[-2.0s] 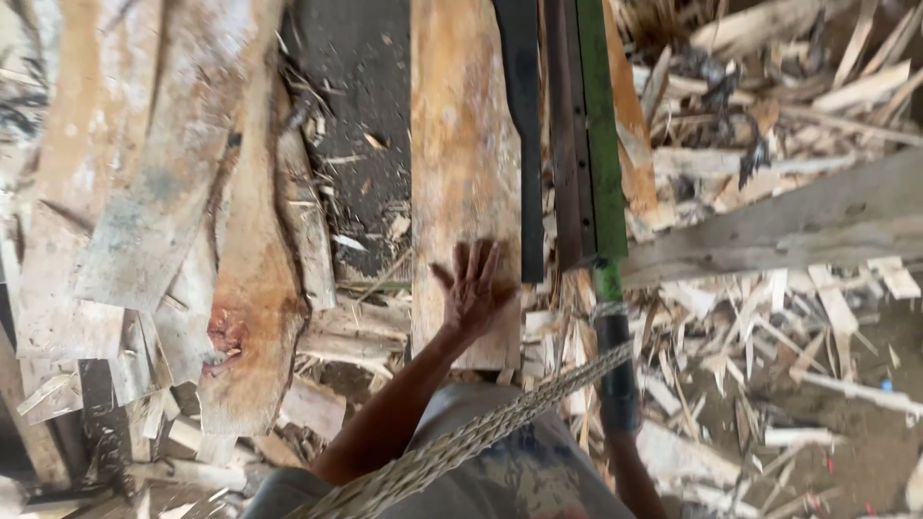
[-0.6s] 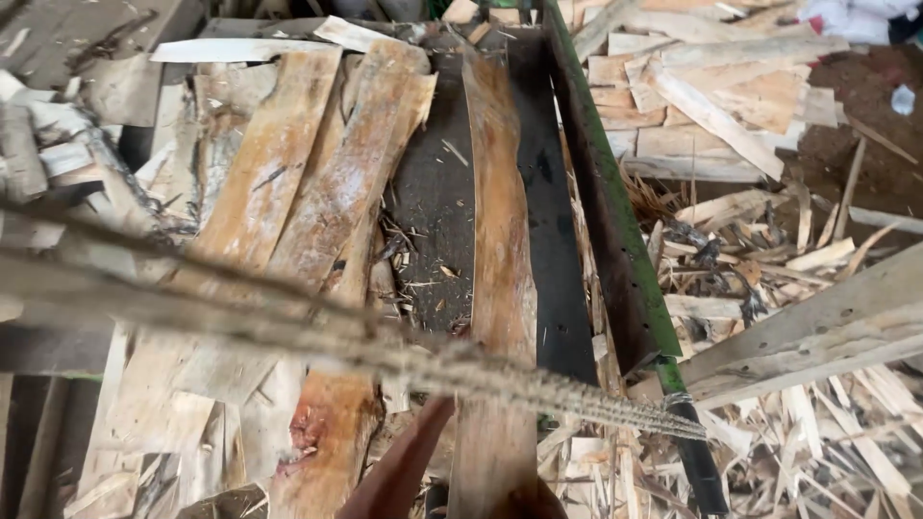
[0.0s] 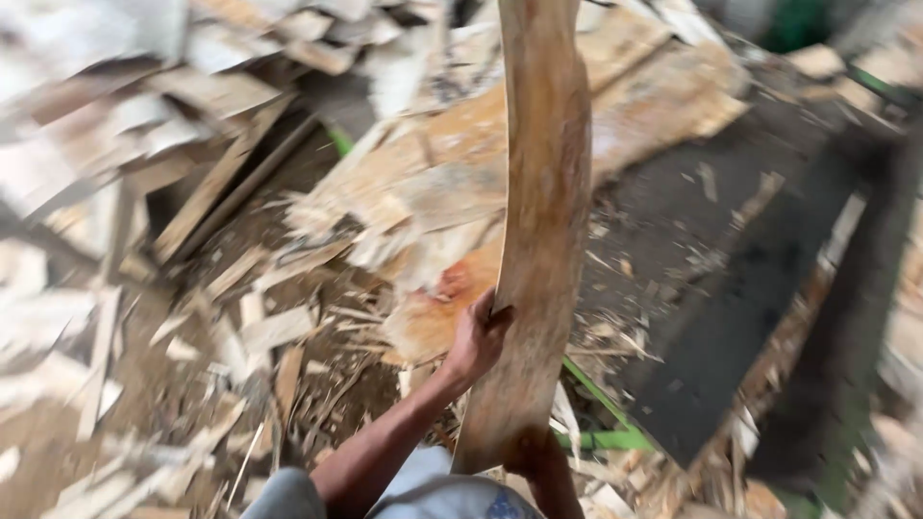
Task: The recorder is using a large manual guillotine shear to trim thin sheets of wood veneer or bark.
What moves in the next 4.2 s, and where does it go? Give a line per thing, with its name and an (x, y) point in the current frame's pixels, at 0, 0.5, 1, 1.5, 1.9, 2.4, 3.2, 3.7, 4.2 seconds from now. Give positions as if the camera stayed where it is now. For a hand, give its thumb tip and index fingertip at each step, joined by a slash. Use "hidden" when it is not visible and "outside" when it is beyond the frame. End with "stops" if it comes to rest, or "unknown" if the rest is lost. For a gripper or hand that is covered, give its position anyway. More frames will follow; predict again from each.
long orange-brown veneer sheet: (542, 216) (271, 132) (224, 82) (224, 82) (224, 82) hidden hidden hidden hidden
tapered veneer piece with a red knot: (444, 300) (444, 300) (444, 300) (444, 300) (501, 336) (525, 334) (546, 348) (537, 354) (546, 356)
left hand: (511, 310)/(514, 296) (240, 162)/(237, 150) (315, 307)/(319, 305) (398, 284)/(406, 279) (436, 307)/(441, 301) (458, 324)/(470, 308) (466, 337)/(482, 338) (465, 339)/(480, 338) (460, 350)/(478, 341)
right hand: (527, 438)/(522, 433) (411, 273)/(421, 258) (312, 308)/(313, 295) (445, 348)/(457, 339) (462, 390)/(482, 387) (488, 362)/(495, 354) (502, 376)/(512, 367) (500, 376)/(509, 369) (489, 375)/(503, 367)

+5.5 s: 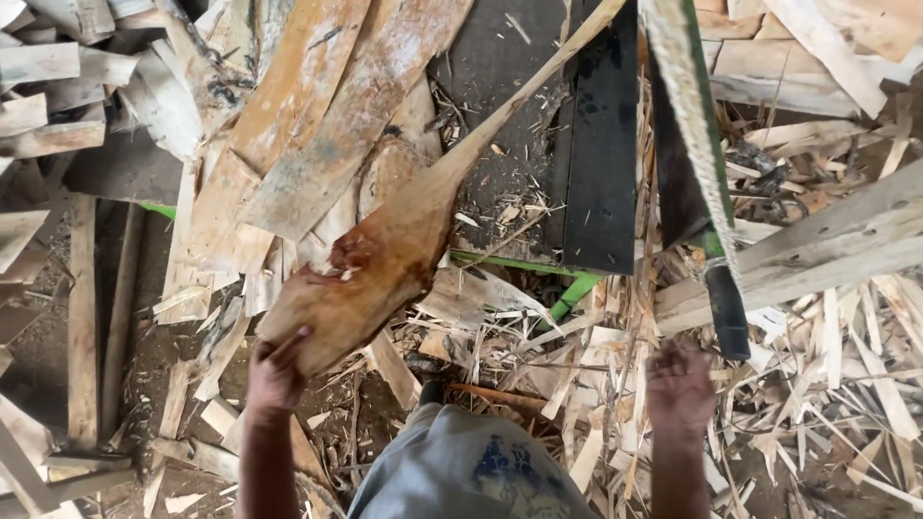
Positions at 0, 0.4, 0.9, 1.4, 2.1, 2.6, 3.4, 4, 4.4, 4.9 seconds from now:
tapered veneer piece with a red knot: (372, 259) (320, 277) (377, 280) (452, 249) (548, 210) (560, 213) (562, 221) (602, 233) (618, 207) (617, 192)
green guillotine blade lever with black handle: (687, 115) (697, 116) (683, 125) (684, 121) (679, 140) (710, 125) (691, 134) (717, 133) (694, 147) (678, 153)
left hand: (307, 336)/(302, 330) (216, 362)/(215, 357) (301, 350)/(305, 343) unknown
right hand: (696, 346)/(681, 342) (726, 324)/(722, 310) (703, 329)/(711, 316) (690, 314)/(707, 292) (685, 327)/(693, 302) (734, 303)/(734, 285) (702, 318)/(707, 306) (723, 315)/(723, 302) (701, 332)/(709, 309) (676, 333)/(692, 316)

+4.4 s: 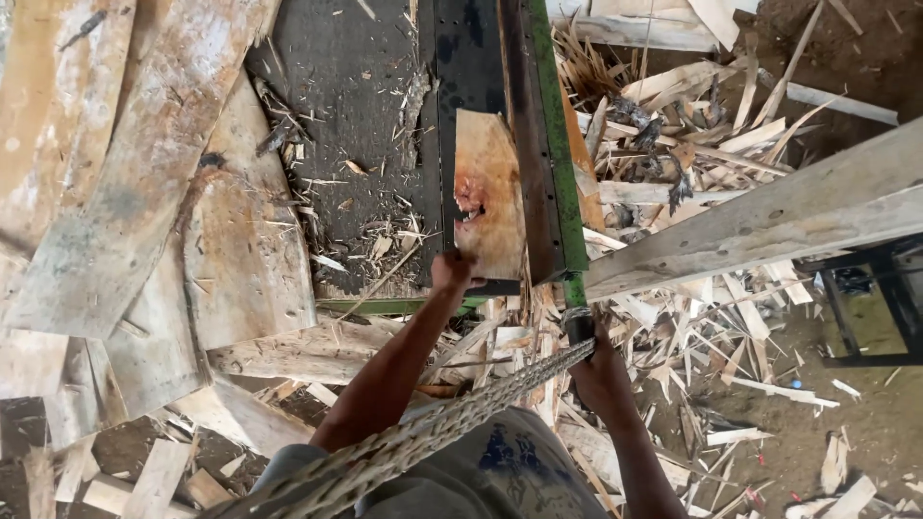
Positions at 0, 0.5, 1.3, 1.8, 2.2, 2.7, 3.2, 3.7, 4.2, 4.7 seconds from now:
tapered veneer piece with a red knot: (487, 195) (485, 175) (483, 174) (438, 198) (444, 174) (458, 203) (469, 201) (464, 210) (476, 191) (480, 186)
green guillotine blade lever with black handle: (542, 137) (538, 137) (532, 125) (527, 129) (530, 130) (529, 143) (535, 151) (532, 169) (533, 160) (528, 162)
left hand: (477, 257)/(478, 257) (479, 236)/(478, 244) (476, 242)/(472, 245) (432, 271)/(419, 258) (426, 272)/(418, 257) (448, 287)/(416, 263) (443, 272)/(446, 266) (459, 283)/(451, 266) (464, 256)/(449, 223) (462, 250)/(454, 214)
right hand: (568, 350)/(576, 321) (549, 344)/(565, 320) (536, 350)/(546, 328) (546, 358)/(553, 331) (541, 355)/(554, 336) (555, 355)/(563, 332) (545, 348)/(561, 331) (542, 345)/(564, 330) (544, 347)/(565, 324) (537, 350)/(556, 324)

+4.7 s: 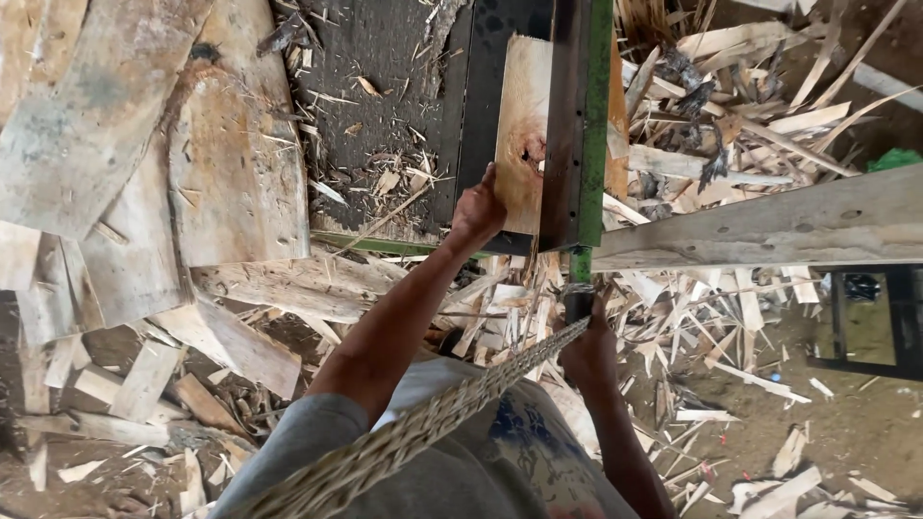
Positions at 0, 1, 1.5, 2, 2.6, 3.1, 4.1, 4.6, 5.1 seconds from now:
tapered veneer piece with a red knot: (524, 134) (498, 155) (442, 205) outside hidden hidden hidden hidden hidden
long mottled veneer sheet with a grey end: (94, 87) (94, 87) (94, 87) (94, 87) (94, 87) outside outside outside (428, 118)
green guillotine blade lever with black handle: (580, 115) (569, 95) (624, 9) stops
left hand: (491, 201)/(490, 161) (471, 212)/(472, 183) (416, 286)/(414, 273) outside (184, 259)/(122, 234) (98, 210)/(94, 210) (282, 291)/(287, 292) (247, 255)/(269, 220) (442, 231)/(448, 211)
right hand: (558, 319)/(582, 296) (557, 328)/(564, 311) (562, 352)/(554, 334) (459, 288)/(448, 288) (320, 277)/(329, 258) (313, 305)/(319, 290) (166, 296)/(204, 222) (265, 252)/(269, 212) (500, 337)/(512, 325)

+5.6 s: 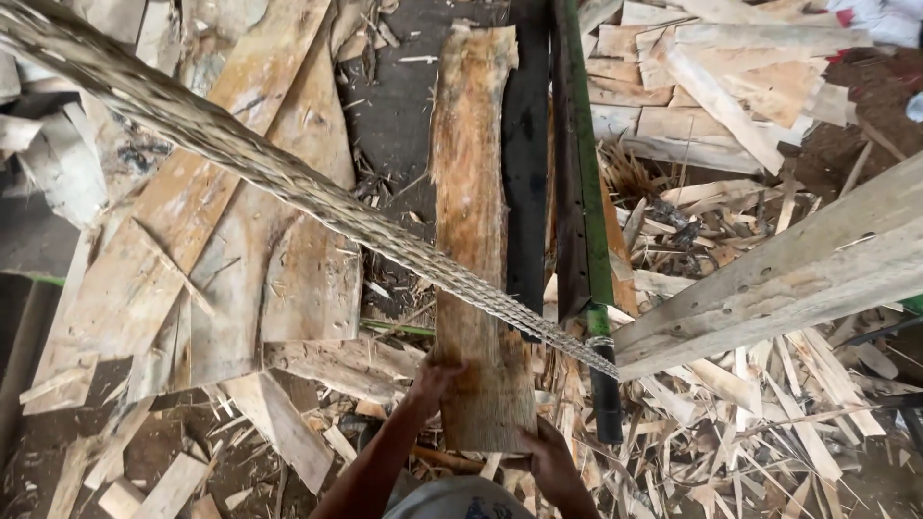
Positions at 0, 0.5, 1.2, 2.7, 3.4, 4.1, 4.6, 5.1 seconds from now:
long mottled veneer sheet with a grey end: (473, 238) (488, 242) (487, 235) (495, 204) (505, 203) (505, 179) stops
green guillotine blade lever with black handle: (580, 173) (580, 173) (580, 173) (565, 158) (560, 170) (563, 171) (560, 185) (558, 193)
left hand: (461, 366)/(461, 358) (464, 371)/(479, 360) (469, 404)/(464, 363) (493, 369)/(481, 327) (512, 365)/(506, 350) (510, 314)/(507, 289) (507, 287)/(498, 264) (493, 285)/(490, 262)
right hand: (524, 423)/(523, 412) (532, 441)/(535, 425) (572, 416)/(560, 403) (580, 364)/(589, 357) (568, 377)/(581, 357) (565, 365)/(589, 346) (564, 381)/(585, 356) (563, 383)/(589, 355)

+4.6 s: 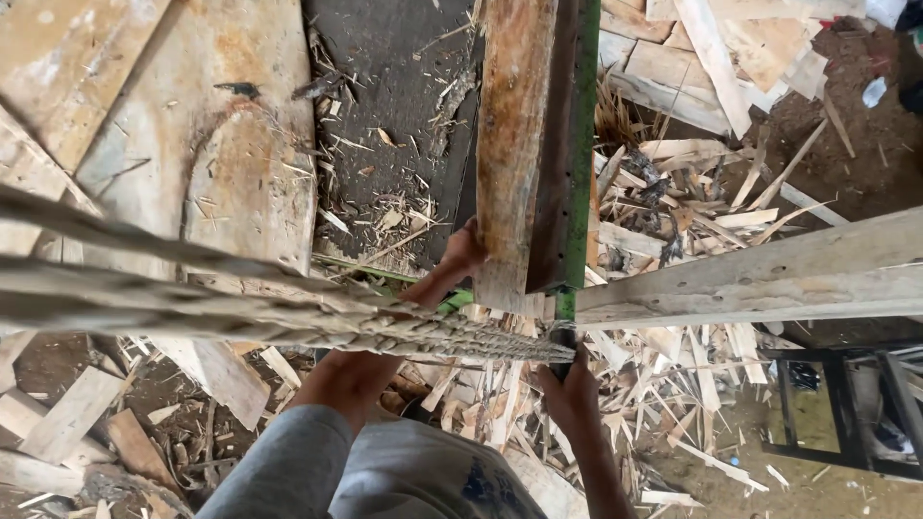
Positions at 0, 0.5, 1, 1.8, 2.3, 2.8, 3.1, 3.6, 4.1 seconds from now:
long mottled veneer sheet with a grey end: (512, 115) (509, 119) (505, 115) (495, 115) (497, 116) (490, 173) (478, 191) (488, 174) (457, 181)
green guillotine blade lever with black handle: (568, 137) (563, 145) (547, 148) (586, 129) (589, 120) (587, 133) (592, 124) (599, 119) (604, 119)
left hand: (488, 245)/(481, 216) (474, 241)/(474, 213) (480, 248)/(469, 208) (460, 317)/(450, 280) (454, 296)/(454, 260) (403, 347)/(408, 299) (415, 349)/(407, 313) (421, 339)/(418, 290) (351, 331)/(375, 303)
right hand: (544, 368)/(568, 341) (541, 366)/(570, 339) (512, 364)/(535, 340) (555, 368)/(576, 352) (552, 368)/(573, 351) (551, 371)/(573, 354) (555, 371)/(579, 353) (564, 371)/(584, 358) (573, 375)/(593, 344)

